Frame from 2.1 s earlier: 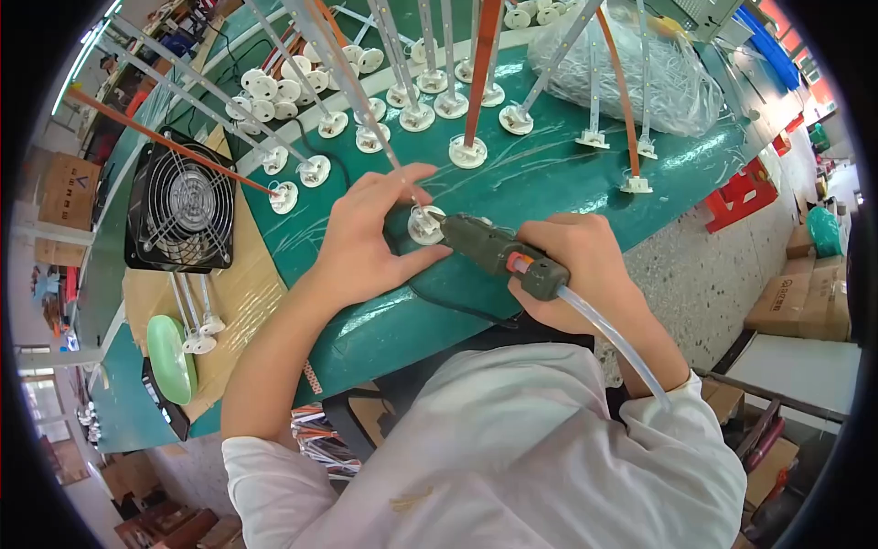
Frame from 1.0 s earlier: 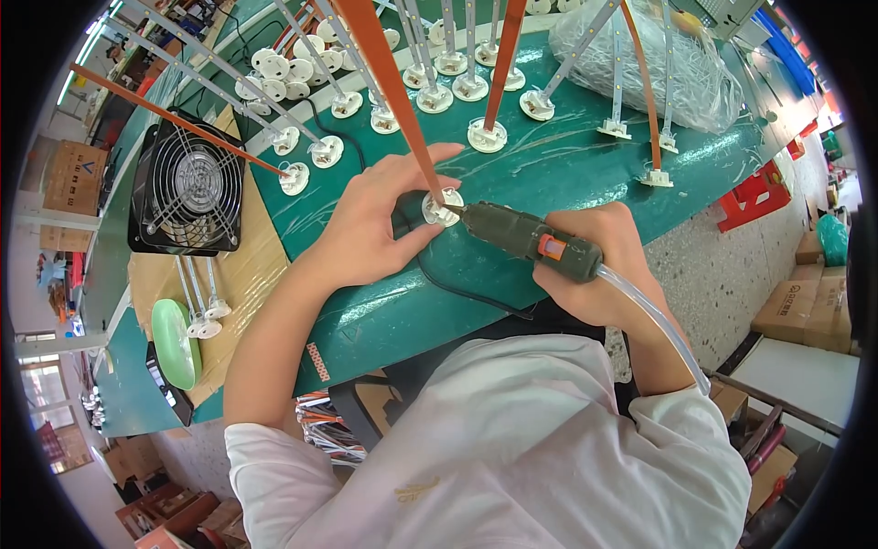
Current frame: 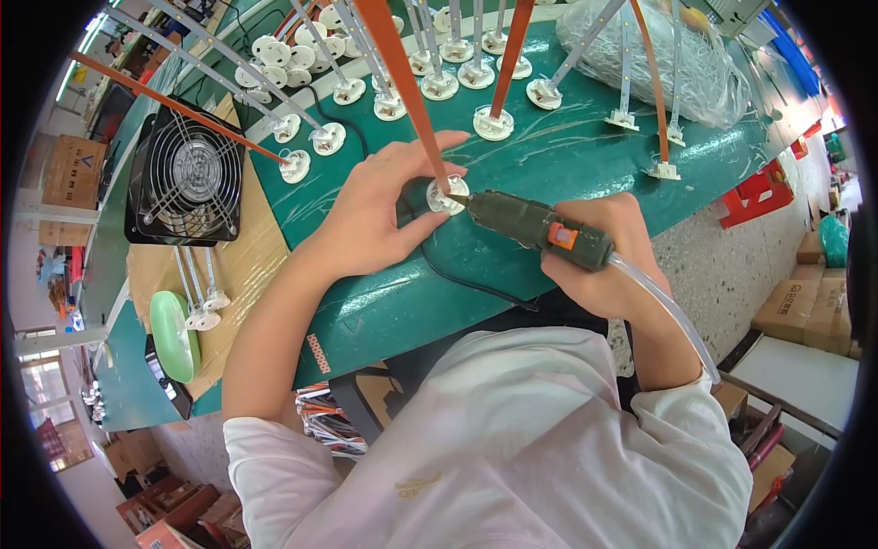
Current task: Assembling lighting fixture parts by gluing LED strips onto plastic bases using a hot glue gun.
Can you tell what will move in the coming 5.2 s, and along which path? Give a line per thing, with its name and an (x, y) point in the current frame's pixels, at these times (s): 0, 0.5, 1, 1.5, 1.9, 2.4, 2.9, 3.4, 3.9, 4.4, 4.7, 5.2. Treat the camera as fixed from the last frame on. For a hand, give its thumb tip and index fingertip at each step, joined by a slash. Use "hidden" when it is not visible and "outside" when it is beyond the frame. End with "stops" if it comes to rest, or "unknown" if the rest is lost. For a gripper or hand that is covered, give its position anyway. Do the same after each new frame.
dark green hot glue gun: (539, 225) (541, 227) (544, 227) (549, 224) (585, 200) (587, 195) (560, 182) (561, 189) (562, 196) (563, 203) stops
orange-backed LED strip on white base: (410, 96) (417, 98) (418, 97) (410, 105) (411, 95) (449, 40) outside outside (348, 15) (361, 18) (352, 19) (367, 2)
orange-backed LED strip on white base: (509, 60) (509, 60) (509, 60) (509, 60) (509, 60) (509, 60) (509, 60) (509, 60) (509, 60) (509, 60) outside outside
left hand: (442, 214)/(471, 139) (441, 213)/(471, 135) (442, 213)/(471, 136) (445, 214)/(474, 132) (446, 215)/(466, 132) (457, 214)/(456, 130) (458, 205)/(445, 124) (457, 200)/(446, 125) (440, 171)/(405, 106) (441, 172)/(404, 101) (436, 170)/(400, 104) (440, 161)/(409, 96)
right hand: (560, 255)/(568, 246) (559, 255)/(570, 247) (565, 256)/(575, 244) (575, 254)/(586, 239) (599, 241)/(607, 214) (604, 229)/(611, 159) (562, 228)/(588, 157) (492, 169)/(488, 154) (472, 182)/(494, 159) (531, 147)/(543, 134) (522, 139)/(524, 108) (520, 126)/(522, 103)

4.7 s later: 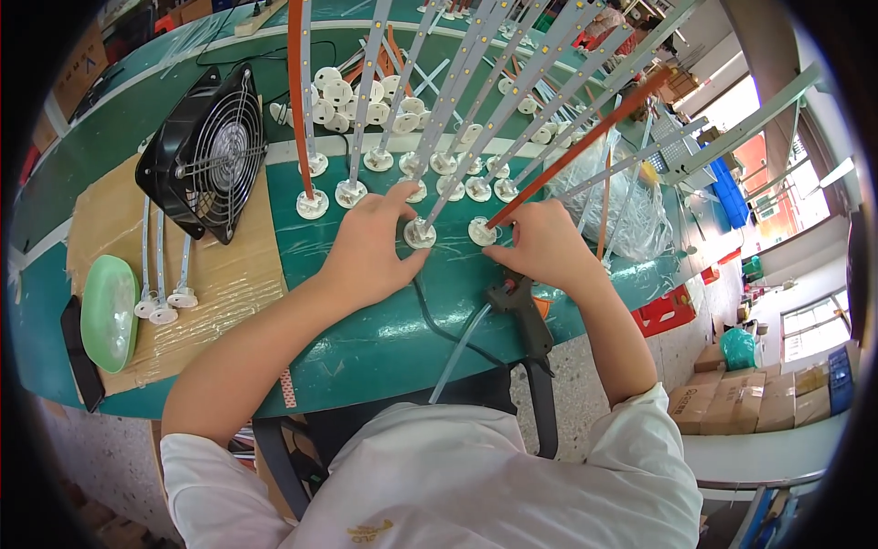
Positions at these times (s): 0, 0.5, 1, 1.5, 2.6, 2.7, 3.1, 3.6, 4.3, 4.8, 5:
orange-backed LED strip on white base: (487, 135) (499, 129) (510, 138) (544, 115) stops
orange-backed LED strip on white base: (606, 203) (606, 203) (606, 203) (606, 203) (606, 203) (606, 203) (606, 203) (617, 206) (631, 204) (690, 224) (690, 224)
orange-backed LED strip on white base: (576, 150) (584, 155) (593, 157) (585, 183) (577, 131) (586, 132) (593, 130) stops
left hand: (426, 252)/(420, 188) (431, 246)/(431, 185) (443, 245)/(445, 186) (443, 251)/(443, 212) (462, 271)/(469, 243) (460, 274)/(464, 245) (417, 257)/(396, 266) (398, 252)/(385, 264) (395, 242)/(385, 256) (539, 346)/(552, 308) (576, 420)/(585, 376)
right hand: (497, 247)/(504, 224) (496, 236)/(501, 218) (515, 239)/(527, 222) (509, 207)/(515, 196) (501, 196)/(510, 191) (504, 203)/(516, 198) (594, 250)/(598, 255) (593, 263)/(594, 276) (592, 260)/(593, 276) (523, 438)/(542, 423) (508, 457)/(510, 451)

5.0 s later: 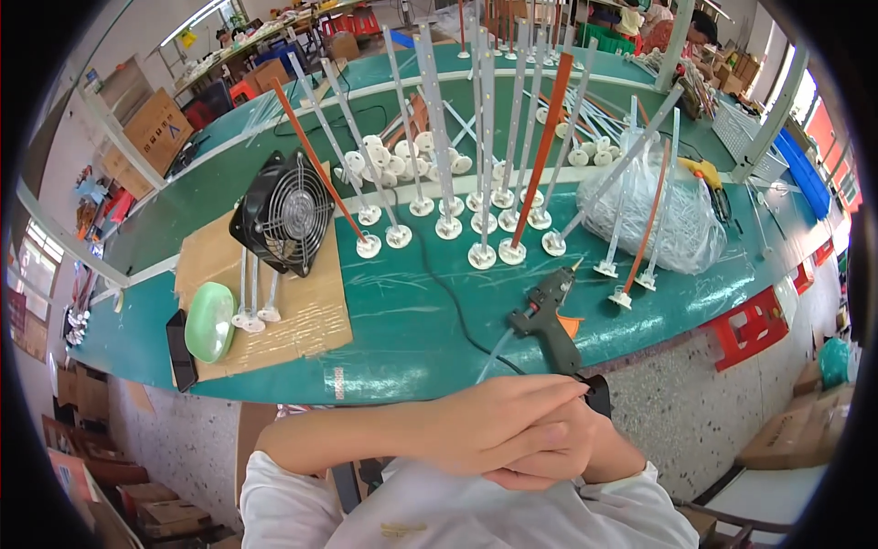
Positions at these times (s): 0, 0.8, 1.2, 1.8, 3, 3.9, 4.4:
dark green hot glue gun: (546, 316) (546, 316) (546, 316) (546, 316) (544, 309) (496, 360) (472, 366)
orange-backed LED strip on white base: (653, 222) (640, 221) (690, 242) (446, 249) (370, 261) (374, 268) (392, 281)
left hand: (556, 430)/(582, 390) (323, 358)/(330, 367) (329, 358)/(335, 369) (415, 347)/(432, 306) (408, 345)/(406, 317) (403, 346)/(402, 321) (402, 339)/(402, 314)
right hand: (494, 459)/(490, 451) (633, 259)/(645, 262) (652, 274)/(655, 277) (425, 325)/(427, 313) (552, 337)/(573, 303) (493, 392)/(484, 373) (462, 394)/(467, 390)

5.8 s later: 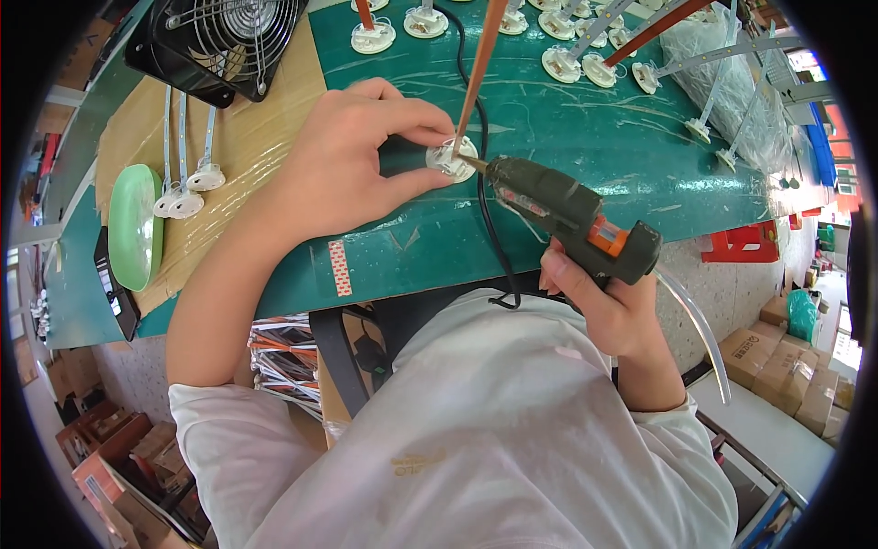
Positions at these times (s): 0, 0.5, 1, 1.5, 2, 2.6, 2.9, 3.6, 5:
dark green hot glue gun: (569, 217) (571, 217) (567, 215) (565, 215) (566, 214) (565, 216) (562, 216) (559, 215) (550, 228)
orange-backed LED strip on white base: (477, 75) (467, 76) (454, 72) (440, 72) (447, 76) (441, 79) (446, 78) (422, 64) (412, 60)
left hand: (433, 175)/(451, 130) (432, 173)/(454, 125) (435, 180)/(466, 121) (447, 197)/(489, 110) (440, 182)/(473, 98) (433, 178)/(459, 134) (435, 179)/(463, 118) (437, 181)/(471, 94) (434, 179)/(466, 103)
right hand: (554, 262)/(553, 260) (554, 265)/(552, 262) (549, 265)/(550, 255) (545, 260)/(552, 257) (545, 258)/(547, 251) (541, 260)/(544, 250) (539, 258)/(542, 242) (542, 260)/(555, 262) (537, 272)/(552, 264)

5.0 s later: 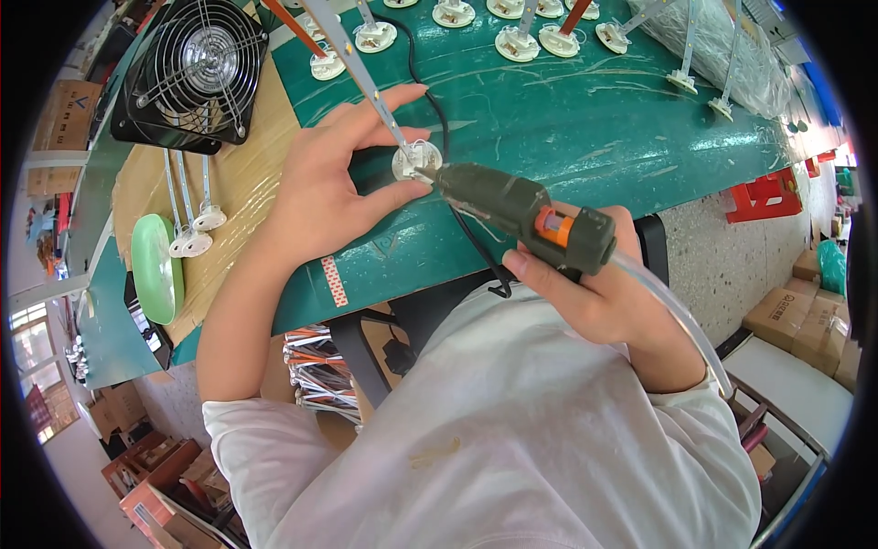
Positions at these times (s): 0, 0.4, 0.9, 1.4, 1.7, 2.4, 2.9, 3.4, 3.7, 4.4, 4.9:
dark green hot glue gun: (524, 215) (523, 216) (518, 226) (521, 227) (520, 227) (536, 213) (620, 129) stops
orange-backed LED strip on white base: (364, 80) (378, 82) (374, 88) (370, 88) (389, 82) (387, 64) outside outside hidden outside outside
left hand: (411, 186)/(423, 108) (413, 182)/(416, 93) (407, 185)/(418, 110) (398, 182)/(399, 146) (408, 178)/(415, 138) (420, 176)/(420, 137) (419, 181)/(417, 140) (418, 184)/(415, 141) (359, 133)/(333, 117) (374, 135)/(348, 129) (385, 223)/(379, 194)
right hand: (517, 262)/(535, 251) (511, 266)/(537, 262) (512, 273)/(546, 274) (515, 269)/(548, 271) (517, 272)/(549, 272) (543, 262)/(575, 257) (632, 178)/(653, 135) (375, 126)/(387, 86) outside outside/(521, 4) (429, 222)/(437, 210)

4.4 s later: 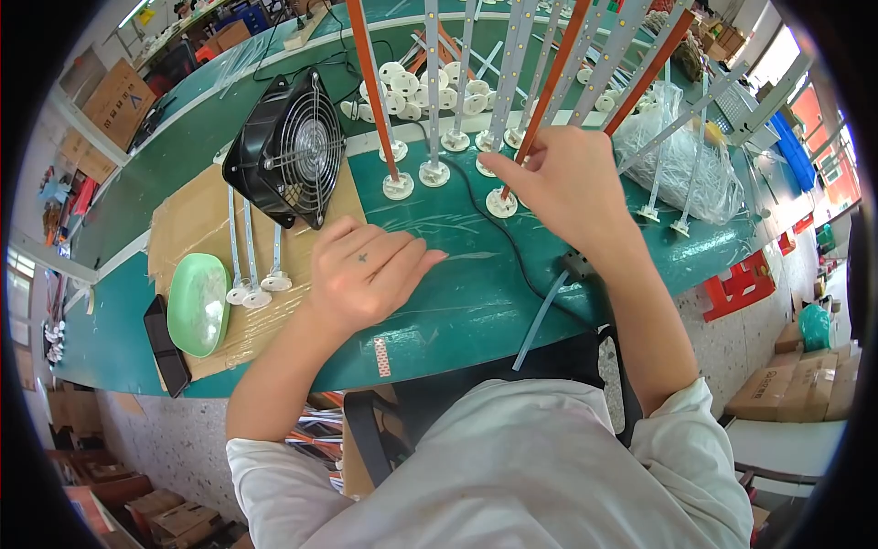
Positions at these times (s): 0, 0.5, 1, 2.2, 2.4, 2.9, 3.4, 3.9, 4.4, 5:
orange-backed LED strip on white base: (546, 96) (515, 76) stops
bunch of three LED strips on white bases: (377, 85) (377, 85) (377, 85) (377, 85) (377, 85) (377, 85) (377, 85) (377, 85) (367, 80) outside
left hand: (433, 253)/(422, 247) (439, 317)/(445, 297) (454, 325)/(450, 305) (486, 379)/(461, 387) (543, 431)/(529, 444) (539, 441)/(540, 468) (545, 420)/(540, 434) (430, 77)/(300, 31) (374, 25)/(367, 48) outside
right hand: (508, 157)/(542, 169) (473, 319)/(480, 312) (488, 326)/(479, 318) (649, 352)/(661, 339) (548, 453)/(552, 435) (561, 463)/(550, 457) (582, 436)/(566, 433) (633, 351)/(628, 351) (659, 320)/(654, 321) (676, 239)/(671, 244)

